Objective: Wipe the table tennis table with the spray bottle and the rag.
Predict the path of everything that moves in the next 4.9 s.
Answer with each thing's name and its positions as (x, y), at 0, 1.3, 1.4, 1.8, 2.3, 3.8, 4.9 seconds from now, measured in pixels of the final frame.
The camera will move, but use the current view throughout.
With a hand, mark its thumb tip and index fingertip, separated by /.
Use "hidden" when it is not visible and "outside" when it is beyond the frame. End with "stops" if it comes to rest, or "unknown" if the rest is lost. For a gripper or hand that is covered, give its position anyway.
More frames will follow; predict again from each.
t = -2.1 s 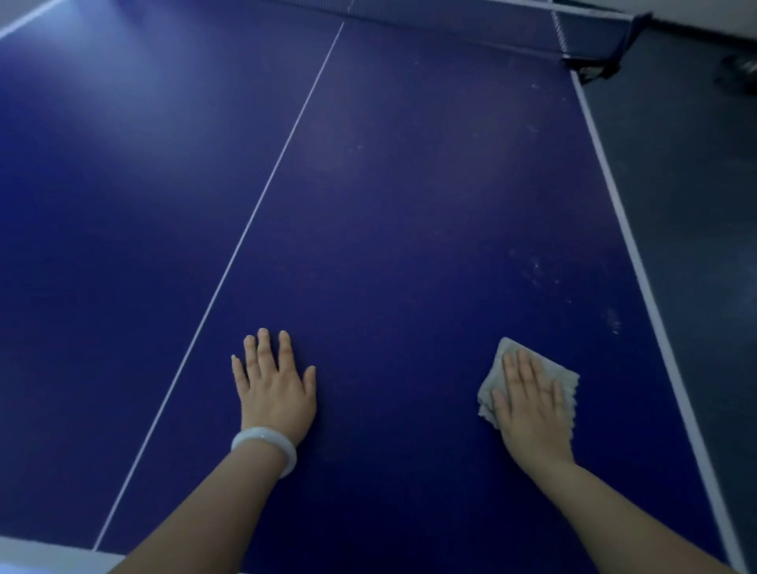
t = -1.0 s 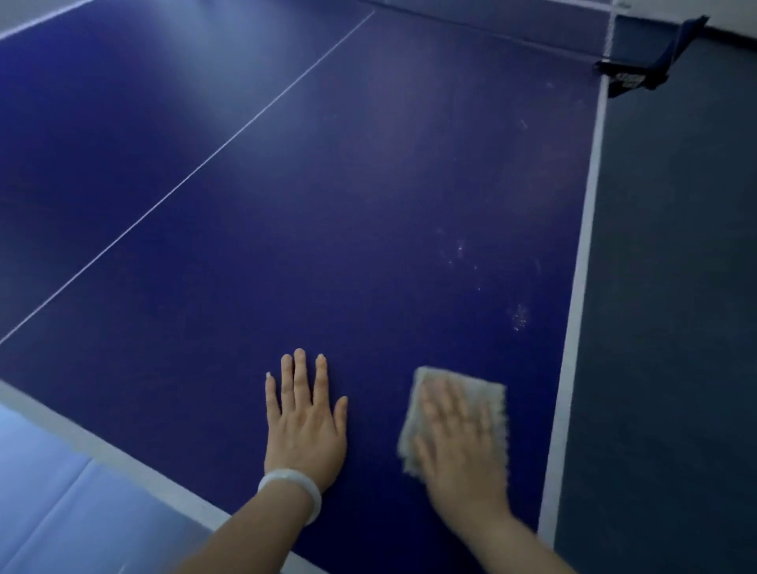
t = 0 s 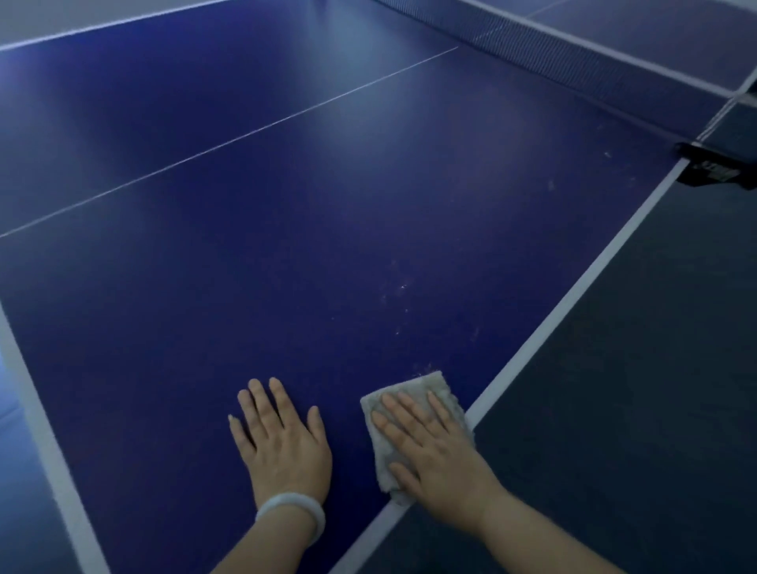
gray cleaning rag: (418, 434) (406, 330) (356, 354) (423, 282) (462, 277) (522, 284) (457, 214)
left hand: (308, 409)/(262, 382) (305, 404)/(265, 384) (306, 406)/(267, 385) (309, 406)/(269, 388) (308, 407)/(269, 388) (421, 306)/(376, 316) (422, 304)/(375, 315)
right hand: (393, 460)/(382, 408) (381, 341)/(380, 305) (334, 379)/(320, 341) (395, 281)/(407, 255) (434, 273)/(445, 248) (515, 310)/(487, 280) (443, 221)/(429, 199)

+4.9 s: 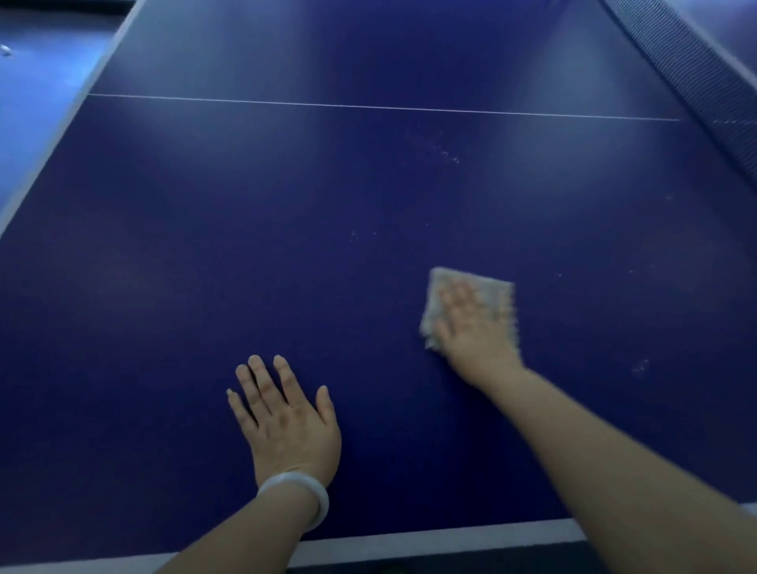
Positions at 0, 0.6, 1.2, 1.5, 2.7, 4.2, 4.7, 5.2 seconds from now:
gray cleaning rag: (471, 316) (510, 382) (565, 445) (584, 445) (633, 423) (737, 457) outside outside
left hand: (320, 388)/(272, 360) (321, 390)/(273, 362) (320, 391)/(272, 363) (321, 392)/(273, 366) (542, 399)/(487, 360) (577, 413)/(553, 369) (652, 378)/(603, 342) (655, 380)/(599, 344)
right hand: (446, 314)/(453, 278) (481, 383)/(491, 341) (528, 442)/(541, 398) (549, 442)/(566, 397) (607, 446)/(587, 396) (701, 456)/(702, 412) (729, 480)/(732, 431) outside

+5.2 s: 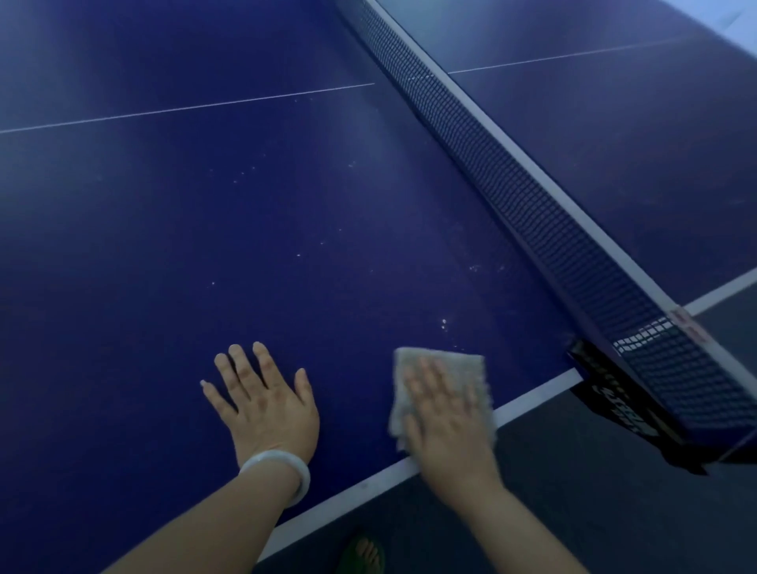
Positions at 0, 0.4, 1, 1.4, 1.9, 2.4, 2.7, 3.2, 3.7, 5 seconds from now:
gray cleaning rag: (441, 400) (418, 380) (504, 356) (506, 356) (544, 325) (526, 341) (531, 308) (500, 286) (487, 260) (428, 258)
left hand: (297, 371)/(252, 348) (297, 371)/(252, 349) (297, 373)/(253, 346) (354, 350)/(309, 322) (353, 354)/(309, 329) stops
right hand: (412, 412)/(414, 365) (384, 393)/(387, 348) (476, 354)/(494, 323) (476, 355)/(493, 323) (512, 313)/(535, 285) (491, 334)/(516, 304) (499, 301)/(525, 272) (473, 293)/(477, 256) (461, 263)/(465, 229) (405, 268)/(400, 235)

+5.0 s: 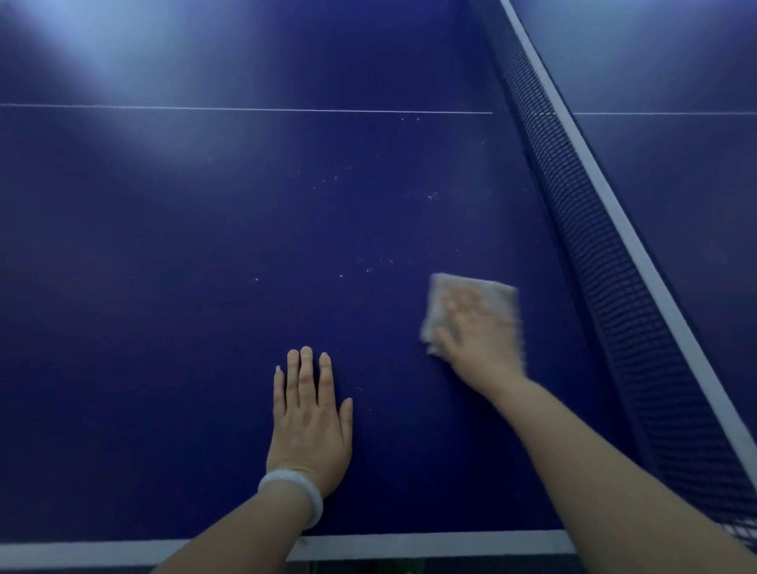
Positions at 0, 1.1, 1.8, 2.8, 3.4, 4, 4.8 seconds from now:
gray cleaning rag: (472, 322) (541, 368) (433, 369) (334, 338) (285, 348) (279, 275) (380, 295)
left hand: (347, 396)/(319, 357) (344, 395)/(318, 354) (228, 368)/(197, 336) (216, 371)/(194, 342) (171, 311)/(147, 282) stops
right hand: (441, 325)/(450, 287) (508, 356)/(536, 326) (404, 372)/(420, 329) (303, 353)/(313, 308) (250, 359)/(274, 319) (250, 274)/(271, 241) (350, 297)/(371, 262)

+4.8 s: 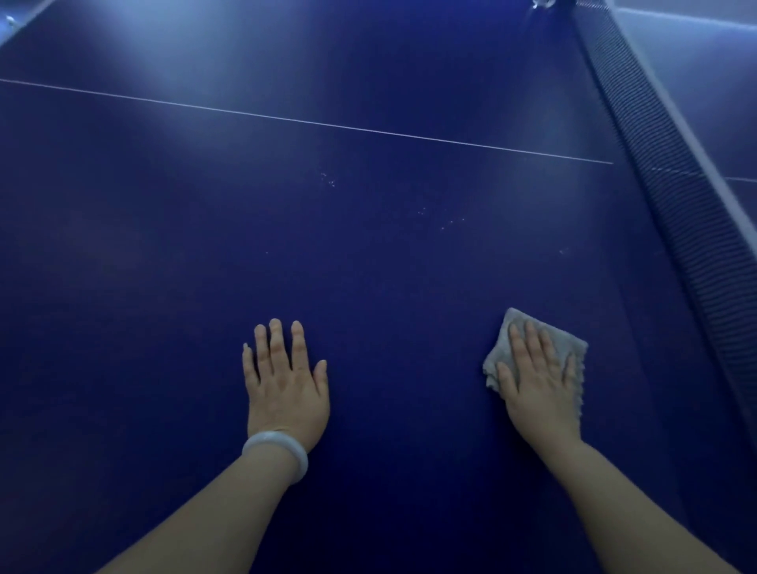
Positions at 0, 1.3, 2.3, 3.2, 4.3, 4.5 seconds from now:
gray cleaning rag: (537, 366) (609, 305) (551, 311) (633, 297) (579, 217) (610, 192)
left hand: (319, 360)/(289, 324) (462, 315)/(416, 296) (455, 316)/(416, 294) (544, 289)/(513, 256) (540, 293)/(505, 269) (543, 291)/(510, 261)
right hand: (505, 364)/(519, 325) (580, 299)/(595, 270) (523, 313)/(532, 279) (603, 296)/(616, 264) (556, 218)/(561, 190) (585, 189)/(602, 172)

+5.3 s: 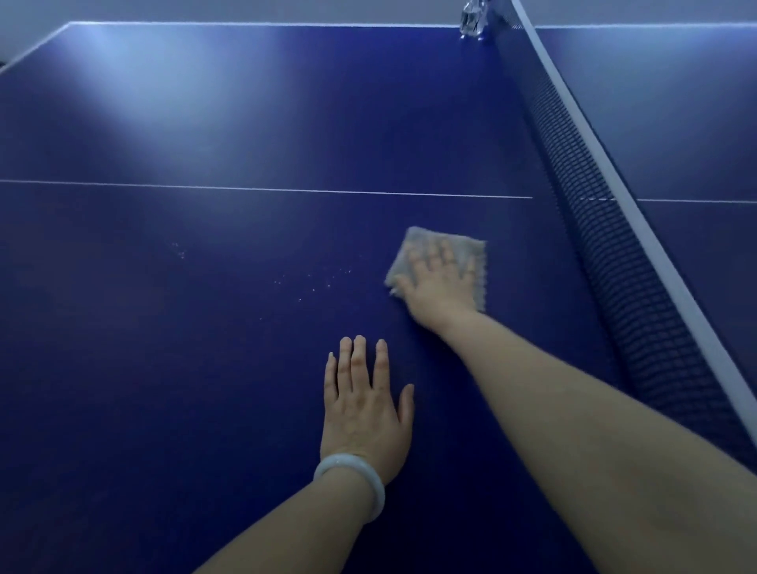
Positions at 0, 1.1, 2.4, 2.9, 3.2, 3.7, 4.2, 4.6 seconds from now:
gray cleaning rag: (440, 270) (471, 340) (324, 261) (340, 272) (359, 288) (400, 371) (300, 429) (284, 455)
left hand: (408, 384)/(377, 337) (257, 408)/(217, 362) (198, 426)/(160, 384) (203, 424)/(167, 384) (209, 420)/(166, 385) (207, 423)/(165, 389) (124, 459)/(120, 410) outside
right hand: (402, 272)/(417, 240) (427, 341)/(444, 300) (284, 271)/(298, 234) (300, 277)/(320, 245) (321, 299)/(332, 262) (360, 384)/(376, 337) (254, 438)/(282, 378) (232, 440)/(280, 390)

